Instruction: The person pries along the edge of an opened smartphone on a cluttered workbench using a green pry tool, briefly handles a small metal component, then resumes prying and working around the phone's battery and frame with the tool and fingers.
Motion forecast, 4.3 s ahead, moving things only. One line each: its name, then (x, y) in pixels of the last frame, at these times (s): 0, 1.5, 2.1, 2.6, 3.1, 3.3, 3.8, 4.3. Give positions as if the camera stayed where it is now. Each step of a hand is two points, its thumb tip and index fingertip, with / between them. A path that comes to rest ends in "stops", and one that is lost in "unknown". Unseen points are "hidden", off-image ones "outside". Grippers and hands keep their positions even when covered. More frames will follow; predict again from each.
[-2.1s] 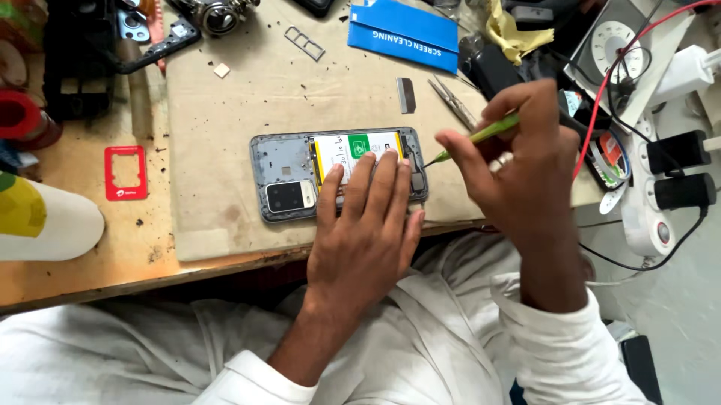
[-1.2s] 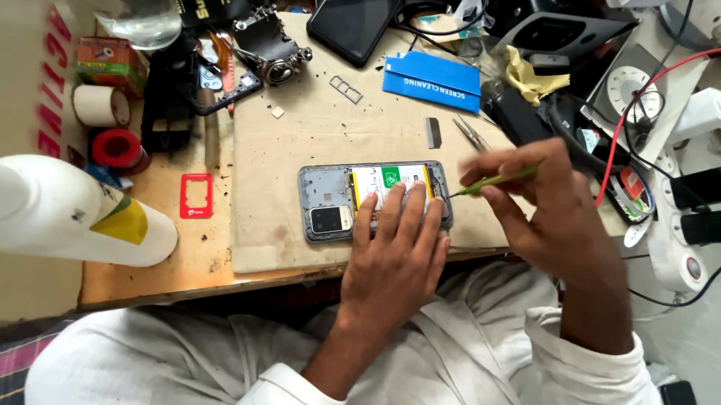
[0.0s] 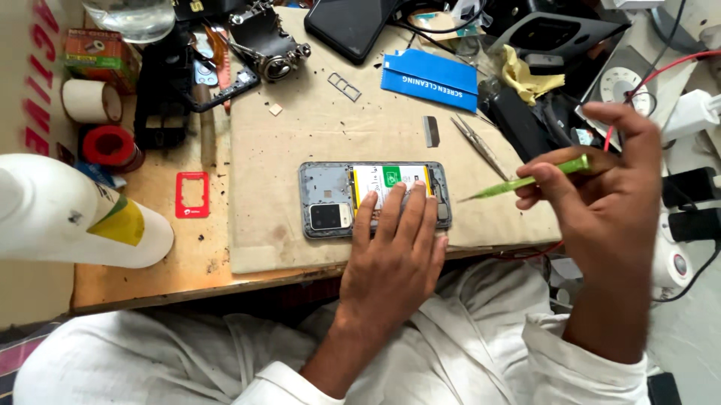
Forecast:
green screwdriver-style pry tool: (527, 181) (495, 176) (502, 183) (493, 165) (360, 114) (361, 107) (486, 163) (466, 181)
right hand: (544, 169)/(577, 126) (494, 186)/(511, 177) (495, 187)/(518, 165) (487, 156)/(494, 154) (351, 130)/(345, 120) (352, 125)/(347, 119) (464, 168)/(468, 154) (454, 187)/(457, 174)

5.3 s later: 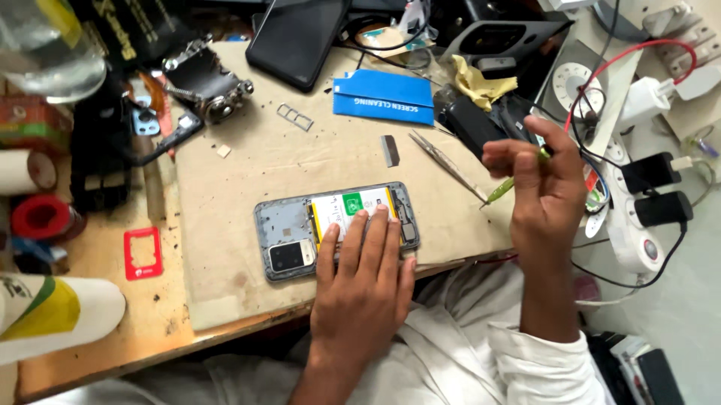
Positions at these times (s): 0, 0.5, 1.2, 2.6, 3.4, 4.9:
green screwdriver-style pry tool: (510, 181) (481, 180) (470, 180) (470, 191) (447, 178) (434, 190)
right hand: (513, 161)/(528, 130) (471, 188)/(509, 138) (453, 187)/(494, 142) (446, 200)/(495, 164) (419, 182)/(458, 164) (426, 201)/(446, 170)

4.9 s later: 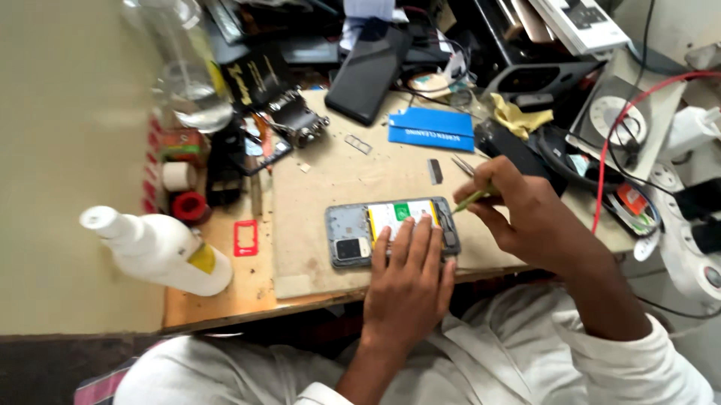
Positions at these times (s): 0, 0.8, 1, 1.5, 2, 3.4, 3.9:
green screwdriver-style pry tool: (473, 198) (463, 187) (461, 175) (484, 187) (473, 186) (446, 145) (467, 207)
left hand: (451, 265)/(434, 226) (441, 193)/(438, 193) (441, 197)/(433, 178) (447, 261)/(431, 225) (446, 263)/(431, 224) (451, 268)/(432, 226) (450, 266)/(432, 225)
right hand: (467, 208)/(483, 181) (459, 190)/(464, 168) (445, 169)/(451, 153) (459, 195)/(491, 171) (461, 200)/(481, 172) (421, 152)/(427, 146) (450, 217)/(449, 213)

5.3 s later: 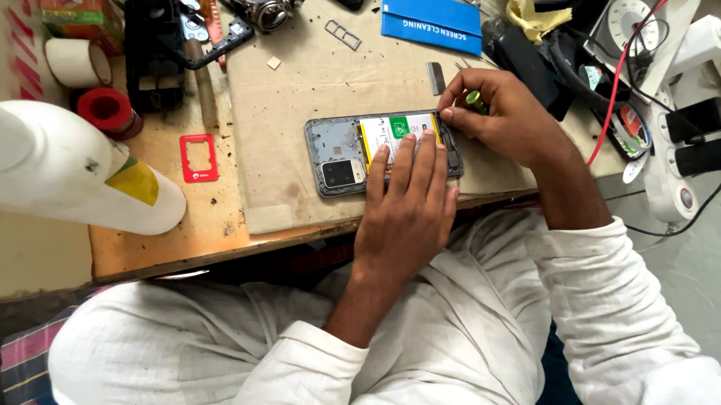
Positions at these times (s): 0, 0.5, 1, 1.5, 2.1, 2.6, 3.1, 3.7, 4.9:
green screwdriver-style pry tool: (473, 99) (471, 96) (554, 98) (504, 81) (498, 81) (503, 83) (498, 73) (486, 73) (480, 75)
right hand: (443, 116)/(443, 114) (448, 108)/(443, 105) (532, 105)/(581, 66) (500, 84)/(540, 48) (488, 86)/(524, 54) (485, 91)/(530, 64) (460, 87)/(505, 28) (454, 83)/(494, 45) (454, 87)/(497, 53)

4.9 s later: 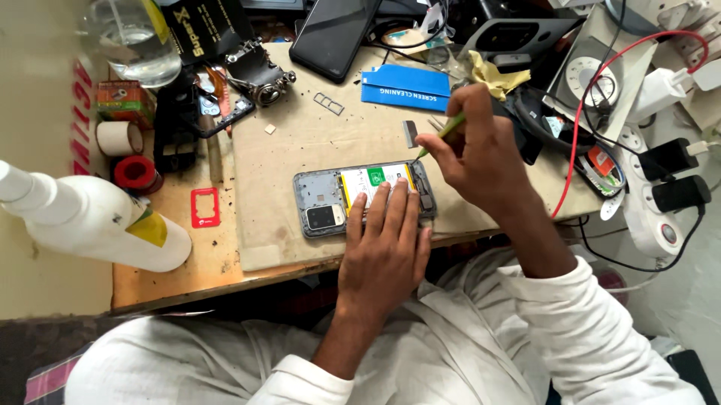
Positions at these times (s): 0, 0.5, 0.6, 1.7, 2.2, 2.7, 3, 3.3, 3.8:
green screwdriver-style pry tool: (444, 132) (446, 127) (443, 120) (441, 111) (465, 168) (465, 174) (461, 162) stops
grey SIM card tray: (328, 104) (328, 104) (328, 104) (403, 120) stops
right hand: (424, 142)/(456, 114) (426, 136)/(454, 104) (422, 125)/(444, 99) (418, 124)/(413, 109) (450, 160)/(449, 155) (447, 158)/(446, 151) (447, 155)/(445, 149) (449, 159)/(448, 153) (445, 163)/(444, 156)

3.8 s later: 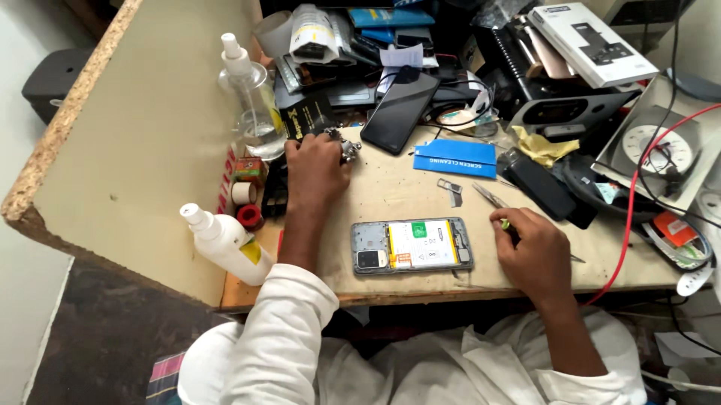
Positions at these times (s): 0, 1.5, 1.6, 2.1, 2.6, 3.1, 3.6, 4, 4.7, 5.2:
green screwdriver-style pry tool: (505, 225) (524, 232) stops
black magnet block with metal ring and parts: (340, 147) (410, 272) (412, 278) (423, 231) (339, 259) (334, 294) (374, 270) (378, 275) (386, 273) (403, 279)
left hand: (349, 167)/(339, 158) (387, 271)/(395, 276) (391, 273)/(402, 279) (423, 251)/(419, 226) (349, 285)/(341, 246) (329, 325)/(332, 281) (384, 299)/(382, 268) (385, 298)/(384, 263) (383, 288)/(392, 262) (403, 302)/(408, 274)
right hand: (495, 225)/(494, 219) (433, 300)/(430, 258) (431, 298)/(429, 273) (450, 239)/(457, 202) (461, 297)/(457, 269) (406, 273)/(378, 239) (415, 293)/(428, 254) (420, 287)/(427, 258) (424, 284)/(430, 266) (450, 280)/(449, 281)

